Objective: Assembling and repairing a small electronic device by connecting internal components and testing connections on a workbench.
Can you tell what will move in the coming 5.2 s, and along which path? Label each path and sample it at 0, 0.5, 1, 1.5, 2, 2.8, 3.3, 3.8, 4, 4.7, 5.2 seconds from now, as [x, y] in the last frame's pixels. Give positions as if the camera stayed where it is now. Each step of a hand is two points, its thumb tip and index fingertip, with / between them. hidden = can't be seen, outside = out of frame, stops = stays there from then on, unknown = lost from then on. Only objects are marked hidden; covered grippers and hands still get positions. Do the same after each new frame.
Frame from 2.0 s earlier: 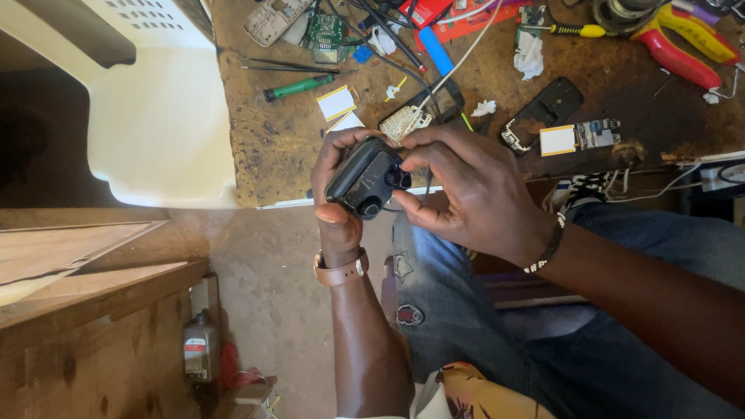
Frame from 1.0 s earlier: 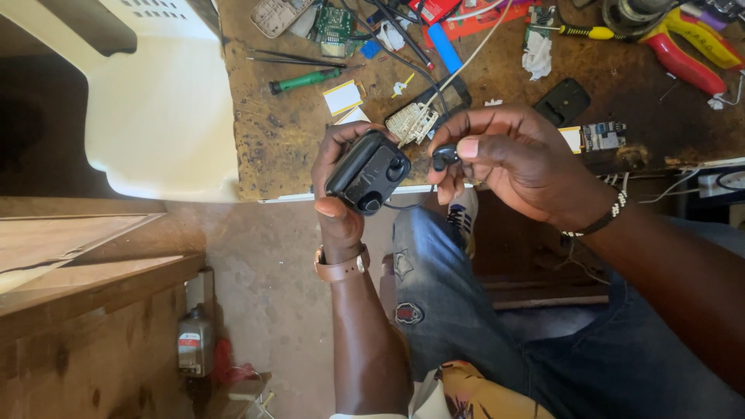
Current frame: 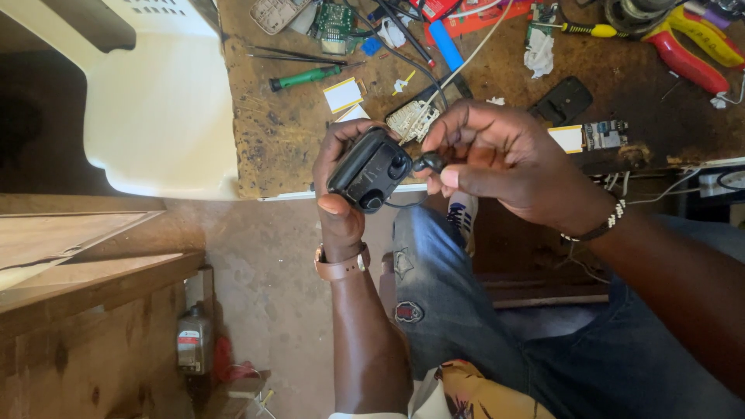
black wireless earbud: [428, 162] [428, 161] [421, 169] [416, 158] [410, 167] [406, 166] [409, 151] [400, 152] [401, 152] [407, 153] [408, 152]
black wireless earbud: [371, 201] [372, 203] [371, 203] [374, 200] [380, 203] [378, 200] [387, 192] [411, 168] [422, 160] [392, 186] [386, 191]
left hand: [327, 208]/[374, 133] [327, 207]/[374, 132] [327, 207]/[373, 131] [330, 207]/[376, 131] [343, 210]/[388, 132] [332, 209]/[379, 129] [343, 205]/[379, 119] [333, 204]/[369, 120] [332, 202]/[369, 119] [337, 204]/[378, 121] [340, 202]/[379, 119]
right hand: [442, 179]/[428, 152] [438, 175]/[407, 150] [438, 183]/[406, 159] [423, 172]/[416, 148] [410, 189]/[417, 155] [429, 158]/[436, 142] [391, 202]/[393, 180] [416, 175]/[419, 166] [433, 154]/[431, 176] [395, 197]/[401, 175] [398, 198]/[392, 187]

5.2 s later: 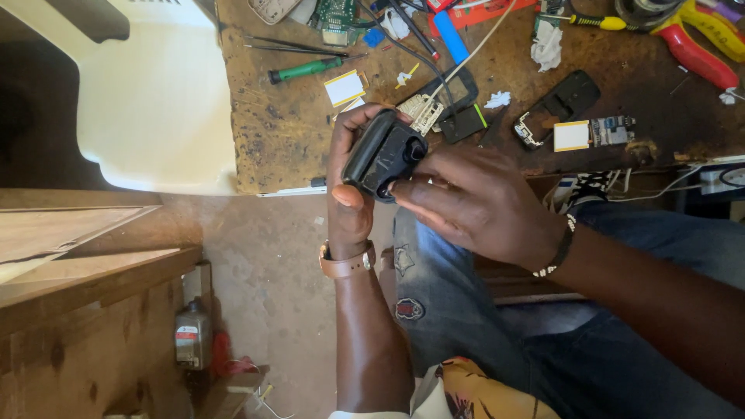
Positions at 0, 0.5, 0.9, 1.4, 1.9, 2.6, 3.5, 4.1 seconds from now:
black earbud charging case: [382, 155] [388, 148] [380, 142] [394, 150] [387, 158] [389, 157] [387, 134] [393, 136]
black wireless earbud: [414, 149] [419, 137] [405, 126] [423, 140] [413, 155] [420, 150] [416, 119] [424, 125]
black wireless earbud: [390, 189] [395, 182] [388, 171] [404, 180] [393, 184] [399, 181] [399, 161] [406, 164]
left hand: [344, 201]/[384, 114] [355, 197]/[385, 105] [342, 181]/[362, 92] [359, 217]/[380, 98] [354, 221]/[372, 107] [357, 224]/[379, 110] [347, 171]/[373, 83] [358, 173]/[378, 91]
right hand: [403, 196]/[397, 185] [406, 190]/[395, 178] [422, 164]/[422, 154] [406, 190]/[419, 186] [398, 195]/[411, 181] [405, 189]/[413, 176] [434, 133]/[434, 136] [429, 139]/[427, 120]

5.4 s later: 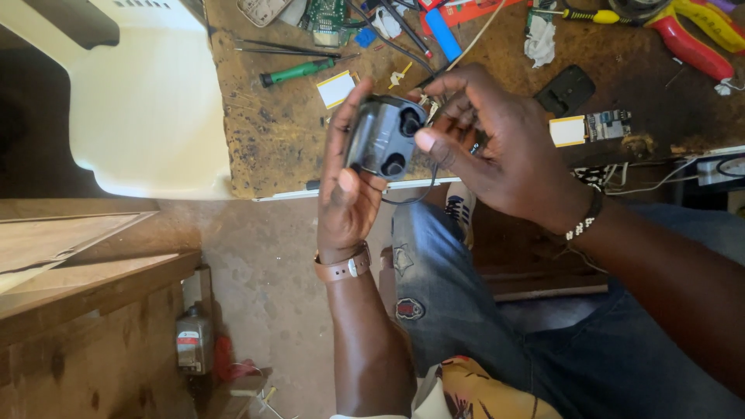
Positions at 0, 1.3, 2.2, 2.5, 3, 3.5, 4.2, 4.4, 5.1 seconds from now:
black earbud charging case: [384, 136] [238, 161] [265, 155] [300, 146] [310, 141] [340, 135] [352, 136] [351, 137] [354, 144]
black USB charging cable: [432, 72] [432, 72] [351, 138] [504, 75] [507, 74] [494, 69] [484, 73] [484, 75] [493, 76]
left hand: [350, 175]/[362, 88] [191, 216]/[195, 137] [232, 161]/[244, 122] [260, 141]/[282, 100] [279, 146]/[287, 100] [316, 145]/[314, 94] [382, 159]/[330, 91] [374, 157]/[331, 93] [365, 158]/[329, 103]
right hand: [417, 141]/[423, 101] [478, 83]/[478, 65] [339, 151]/[334, 144] [345, 149]/[346, 150] [363, 145]/[365, 146] [360, 174]/[367, 101] [376, 163]/[361, 94] [369, 166]/[360, 96] [363, 167]/[362, 108]

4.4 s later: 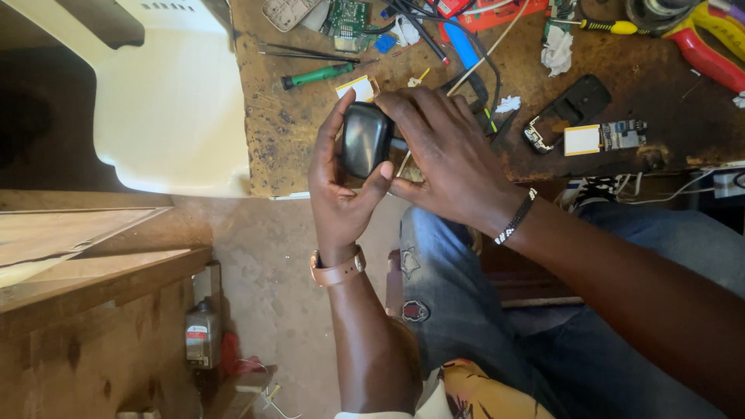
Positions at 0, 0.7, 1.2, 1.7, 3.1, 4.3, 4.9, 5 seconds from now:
black earbud charging case: [365, 141] [368, 147] [359, 149] [363, 147] [368, 145] [365, 146] [347, 133] [365, 137]
black USB charging cable: [498, 86] [505, 87] [513, 85] [503, 70] [503, 78] [505, 82] [499, 60] [499, 60]
left hand: [388, 160]/[348, 98] [379, 161]/[345, 108] [321, 171]/[307, 105] [336, 169]/[326, 115] [348, 174]/[335, 115] [359, 170]/[329, 110] [374, 153]/[320, 105] [395, 158]/[346, 100]
right hand: [382, 169]/[376, 101] [376, 170]/[377, 113] [400, 187]/[380, 100] [397, 147]/[389, 106] [382, 146]/[382, 106] [404, 144]/[408, 140] [373, 106]/[359, 88] [375, 129]/[372, 113]

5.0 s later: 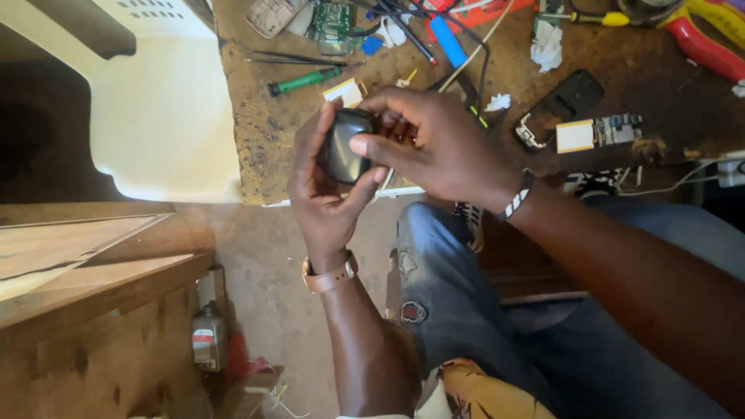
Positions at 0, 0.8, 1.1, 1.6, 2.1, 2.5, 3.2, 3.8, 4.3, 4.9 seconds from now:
black earbud charging case: [348, 145] [363, 157] [360, 174] [361, 177] [364, 180] [360, 170] [349, 170] [354, 170] [356, 170] [349, 167]
black wireless earbud: hidden hidden hidden hidden [386, 208] [388, 192] [449, 154] [394, 173] [384, 186] [380, 181]
left hand: [380, 165]/[328, 109] [359, 173]/[342, 113] [370, 195]/[310, 113] [371, 198]/[319, 112] [365, 224]/[315, 114] [373, 211]/[305, 104] [362, 215]/[302, 105] [372, 209]/[309, 104] [376, 205]/[313, 105] [372, 198]/[316, 105]
right hand: [356, 139]/[355, 121] [382, 156]/[372, 136] [382, 183]/[360, 153] [383, 204]/[355, 151] [399, 151]/[367, 105] [391, 211]/[376, 184] [466, 142]/[424, 146] [403, 180]/[391, 159] [399, 193]/[381, 174] [391, 191]/[376, 182]

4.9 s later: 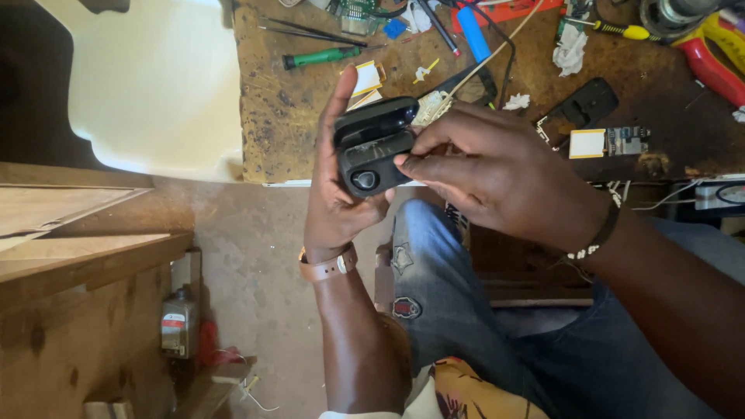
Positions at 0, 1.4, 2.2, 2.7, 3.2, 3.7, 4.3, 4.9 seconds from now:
black earbud charging case: [375, 148] [379, 147] [385, 139] [388, 135] [387, 136] [385, 141] [399, 153] [397, 157]
black wireless earbud: [406, 166] [412, 152] hidden hidden hidden hidden hidden hidden
left hand: [397, 183]/[346, 80] [405, 182]/[327, 68] [383, 165]/[352, 79] [386, 170]/[355, 78] [354, 168]/[362, 85] [371, 175]/[367, 88] [407, 190]/[377, 94] [407, 190]/[375, 94]
right hand: [416, 178]/[403, 167] [405, 162]/[398, 153] [415, 159]/[404, 130] [416, 156]/[406, 124] [418, 160]/[405, 127] [418, 148]/[403, 127] [428, 179]/[400, 116] [425, 183]/[398, 117]

